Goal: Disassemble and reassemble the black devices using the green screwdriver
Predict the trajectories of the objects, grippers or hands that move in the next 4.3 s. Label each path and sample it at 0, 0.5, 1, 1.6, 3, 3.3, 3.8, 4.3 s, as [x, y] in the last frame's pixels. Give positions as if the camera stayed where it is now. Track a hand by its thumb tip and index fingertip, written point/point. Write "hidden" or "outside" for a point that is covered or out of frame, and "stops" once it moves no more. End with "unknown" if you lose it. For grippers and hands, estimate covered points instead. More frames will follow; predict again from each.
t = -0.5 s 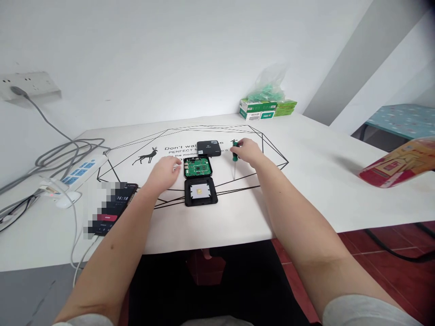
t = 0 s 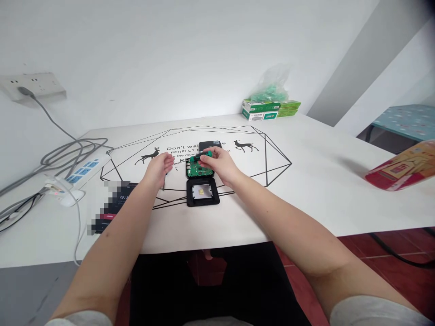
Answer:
green and black screwdriver: [200, 158] [200, 159] [207, 149] stops
left hand: [170, 153]/[171, 157] [165, 151]/[171, 156] [184, 162]/[187, 160] [185, 161]/[185, 160] [186, 166]/[186, 160] [186, 166]/[186, 160] [186, 167]/[187, 161] [190, 171]/[189, 166]
right hand: [198, 156]/[203, 153] [199, 159]/[203, 155] [218, 139]/[221, 141] [217, 140]/[221, 142] [217, 141]/[221, 142] [217, 142]/[221, 141] [216, 141]/[220, 141] [210, 146]/[215, 133]

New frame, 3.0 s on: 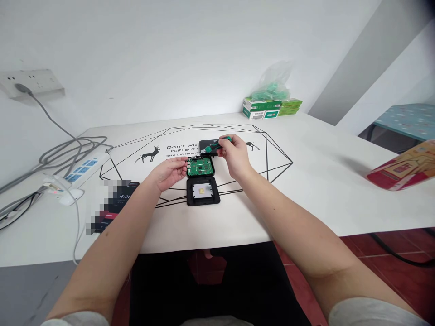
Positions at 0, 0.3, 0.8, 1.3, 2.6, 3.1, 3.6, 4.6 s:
green and black screwdriver: [210, 149] [210, 150] [209, 149] [207, 148] [197, 165] [195, 167] [200, 162] [197, 164]
left hand: [186, 165]/[187, 159] [186, 165]/[186, 159] [186, 166]/[187, 160] [190, 170]/[189, 164] [191, 186]/[191, 189] [191, 186]/[191, 190] [191, 180]/[192, 177] [193, 180]/[190, 171]
right hand: [217, 140]/[221, 140] [218, 140]/[221, 140] [217, 140]/[221, 140] [211, 144]/[216, 132] [197, 162]/[191, 147] [201, 159]/[189, 150] [195, 161]/[201, 149] [204, 155]/[196, 148]

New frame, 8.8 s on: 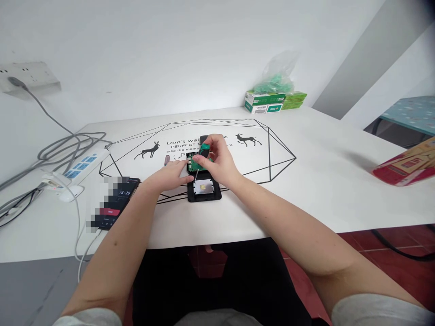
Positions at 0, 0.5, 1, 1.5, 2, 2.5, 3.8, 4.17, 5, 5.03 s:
green and black screwdriver: [202, 158] [201, 160] [201, 158] [202, 150] [199, 155] [203, 149] [206, 148] [206, 147] [194, 166] [194, 166]
right hand: [194, 157]/[203, 145] [202, 152]/[206, 145] [193, 160]/[203, 146] [204, 152]/[210, 144] [201, 157]/[205, 151] [209, 147]/[216, 142] [212, 144]/[219, 138] [212, 144]/[219, 139] [194, 164]/[186, 147] [194, 164]/[185, 147]

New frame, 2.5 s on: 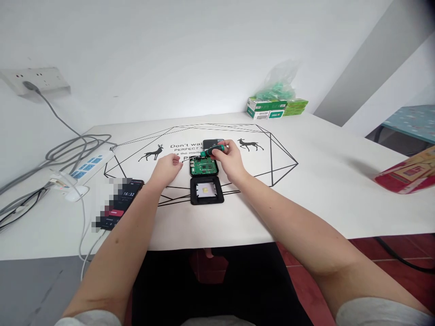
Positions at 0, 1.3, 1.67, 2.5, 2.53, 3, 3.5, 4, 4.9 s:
green and black screwdriver: [207, 152] [209, 151] [209, 151] [198, 169] [198, 169] [199, 172] [197, 172] [202, 171] [201, 172]
left hand: [180, 164]/[181, 161] [183, 165]/[185, 167] [183, 165]/[185, 167] [201, 199]/[201, 198] [200, 199]/[201, 198] [196, 198]/[200, 197] [183, 166]/[185, 164] [174, 166]/[178, 162] [174, 165]/[179, 165]
right hand: [212, 150]/[219, 146] [216, 148]/[223, 143] [216, 148]/[222, 143] [198, 167]/[190, 150] [198, 167]/[190, 151] [193, 176]/[188, 159] [197, 170]/[189, 156] [201, 163]/[202, 156] [204, 161]/[195, 154]

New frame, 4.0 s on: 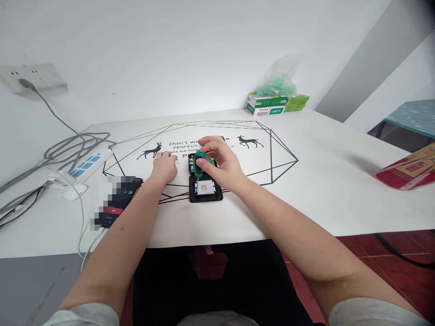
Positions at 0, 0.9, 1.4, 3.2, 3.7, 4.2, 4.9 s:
green and black screwdriver: [200, 168] [198, 169] [201, 169] [196, 171] [195, 170] [196, 170] [216, 143]
left hand: [173, 164]/[177, 159] [173, 162]/[178, 162] [176, 162]/[179, 165] [194, 159]/[194, 162] [197, 163]/[193, 163] unknown
right hand: [198, 161]/[199, 154] [202, 158]/[193, 151] [198, 162]/[206, 154] [197, 163]/[190, 155] [198, 161]/[191, 153] [199, 163]/[192, 154] [216, 139]/[223, 124]

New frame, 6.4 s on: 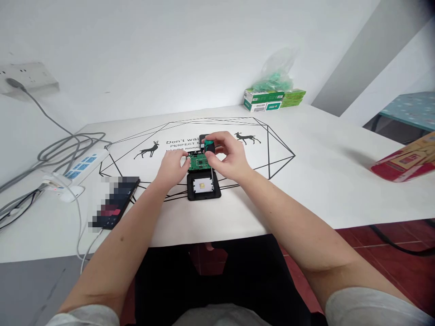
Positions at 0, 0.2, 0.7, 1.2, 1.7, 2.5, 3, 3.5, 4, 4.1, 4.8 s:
green and black screwdriver: [210, 156] [211, 156] [210, 157] [209, 158] [206, 162] [211, 157] [218, 152] [222, 147] stops
left hand: [192, 162]/[191, 158] [191, 165]/[191, 160] [193, 167]/[192, 162] [192, 168]/[190, 162] [193, 169]/[191, 163] [193, 168]/[198, 168] [212, 188]/[212, 186] [210, 179]/[212, 183] [207, 174]/[211, 181] [207, 173]/[211, 180] [211, 175]/[210, 180]
right hand: [206, 154]/[205, 141] [207, 156]/[205, 142] [206, 155]/[205, 143] [201, 158]/[204, 146] [200, 159]/[199, 151] [205, 154]/[207, 144] [213, 141]/[219, 132] [220, 137]/[227, 125] [226, 135]/[236, 118] [227, 135]/[237, 118] [224, 143]/[234, 122]

